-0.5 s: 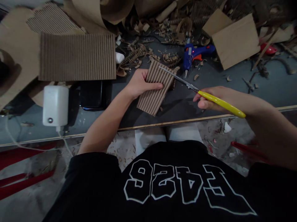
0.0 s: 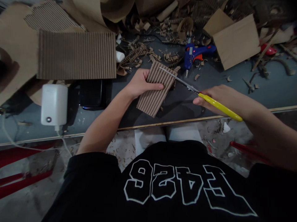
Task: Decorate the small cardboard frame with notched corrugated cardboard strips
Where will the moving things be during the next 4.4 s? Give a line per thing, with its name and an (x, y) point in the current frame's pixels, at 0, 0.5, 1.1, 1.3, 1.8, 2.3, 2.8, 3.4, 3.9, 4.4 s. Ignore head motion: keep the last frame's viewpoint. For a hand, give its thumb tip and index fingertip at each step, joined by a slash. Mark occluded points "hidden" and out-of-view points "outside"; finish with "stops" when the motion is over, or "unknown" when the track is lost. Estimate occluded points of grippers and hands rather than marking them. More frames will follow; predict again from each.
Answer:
scissors with yellow and red handles: (199, 94) (197, 95) (194, 97) (192, 97) (189, 94) (187, 93) (190, 94) (195, 96) (194, 96) (192, 99)
left hand: (165, 89)/(160, 82) (165, 91)/(160, 85) (168, 94)/(162, 87) (166, 93)/(161, 86) (168, 94)/(163, 89) (167, 93)/(162, 87) (163, 84)/(158, 78) (163, 85)/(158, 79) (163, 86)/(159, 80) (165, 90)/(161, 85)
right hand: (188, 96)/(204, 105) (184, 101)/(204, 107) (181, 99)/(201, 109) (179, 101)/(201, 109) (175, 97)/(196, 106) (178, 96)/(191, 104) unknown

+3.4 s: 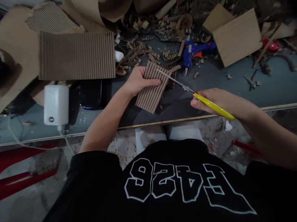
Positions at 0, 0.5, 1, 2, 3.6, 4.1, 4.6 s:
scissors with yellow and red handles: (194, 94) (194, 95) (191, 97) (188, 98) (203, 83) (202, 87) (200, 91)
small corrugated cardboard piece: (153, 86) (152, 87) (155, 91) (160, 97) (159, 79) stops
left hand: (162, 83)/(158, 77) (162, 84)/(159, 79) (164, 89)/(160, 83) (171, 98)/(166, 92) (164, 85)/(161, 75) (164, 85)/(161, 76) (165, 88)/(161, 78)
right hand: (184, 102)/(201, 106) (182, 100)/(201, 106) (179, 105)/(200, 109) (174, 104)/(196, 110) (194, 90)/(199, 99) unknown

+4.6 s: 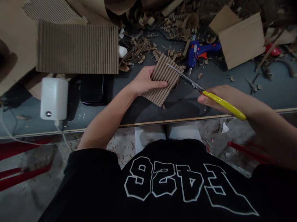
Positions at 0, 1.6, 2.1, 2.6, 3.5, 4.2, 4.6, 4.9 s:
scissors with yellow and red handles: (204, 92) (192, 92) (199, 84) (201, 93) (200, 94) (196, 96) stops
small corrugated cardboard piece: (162, 80) (164, 91) (162, 85) (160, 82) (159, 83) (161, 87) (163, 89) (163, 89)
left hand: (169, 87)/(165, 77) (174, 95)/(169, 89) (172, 87)/(166, 81) (170, 83)/(165, 78) (169, 83)/(164, 78) (169, 91)/(165, 84) (172, 93)/(166, 87) (172, 94)/(166, 88)
right hand: (191, 98)/(208, 106) (178, 94)/(196, 104) (185, 86)/(199, 102) (191, 102)/(205, 106) (189, 101)/(205, 106) (181, 107)/(202, 108) (181, 101)/(202, 108) (179, 104)/(202, 108)

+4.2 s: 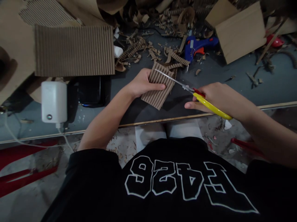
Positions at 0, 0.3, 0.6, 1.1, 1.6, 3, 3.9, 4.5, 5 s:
scissors with yellow and red handles: (194, 93) (193, 94) (193, 93) (188, 92) (182, 75) hidden (202, 86) (199, 87) (198, 88)
small corrugated cardboard piece: (158, 86) (160, 87) (160, 88) (161, 90) (161, 90) (157, 67) (160, 68) (159, 67) (160, 71)
left hand: (166, 89)/(162, 82) (168, 91)/(163, 85) (168, 92)/(163, 86) (169, 93)/(166, 87) (172, 91)/(167, 85) (161, 67)/(157, 61) (163, 70)/(159, 63) (160, 72)/(157, 62) (163, 76)/(158, 70)
right hand: (179, 105)/(201, 105) (179, 98)/(201, 104) (177, 102)/(200, 105) (173, 96)/(193, 104) (168, 87)/(185, 92) unknown

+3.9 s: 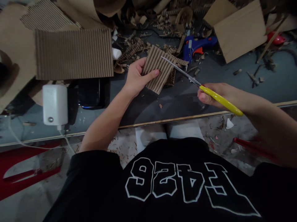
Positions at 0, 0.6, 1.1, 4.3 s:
scissors with yellow and red handles: (201, 86) (198, 87) (197, 88) (196, 93)
small corrugated cardboard piece: (158, 69) (158, 68) (159, 72) (157, 76)
left hand: (161, 72)/(157, 64) (158, 73)/(156, 63) (161, 77)/(157, 71) (164, 83)/(159, 74)
right hand: (196, 96)/(204, 100) (187, 96)/(204, 100) (183, 93)/(207, 101) (183, 102)/(203, 106)

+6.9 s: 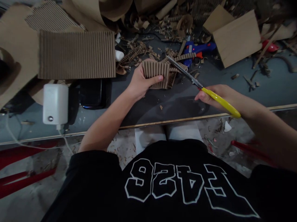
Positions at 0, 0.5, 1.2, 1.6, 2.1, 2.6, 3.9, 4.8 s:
scissors with yellow and red handles: (191, 91) (198, 93) (196, 94) (196, 94) (196, 95) (193, 97) (181, 78) (202, 70)
small corrugated cardboard piece: (156, 74) (159, 77) (159, 75) (160, 77) (161, 78) (164, 85) (159, 82) (151, 68)
left hand: (164, 78)/(156, 66) (167, 80)/(161, 77) (167, 79)/(160, 76) (168, 80)/(160, 78) (167, 82)/(162, 78) (174, 90)/(167, 87) (169, 84)/(165, 83) (157, 64)/(151, 64)

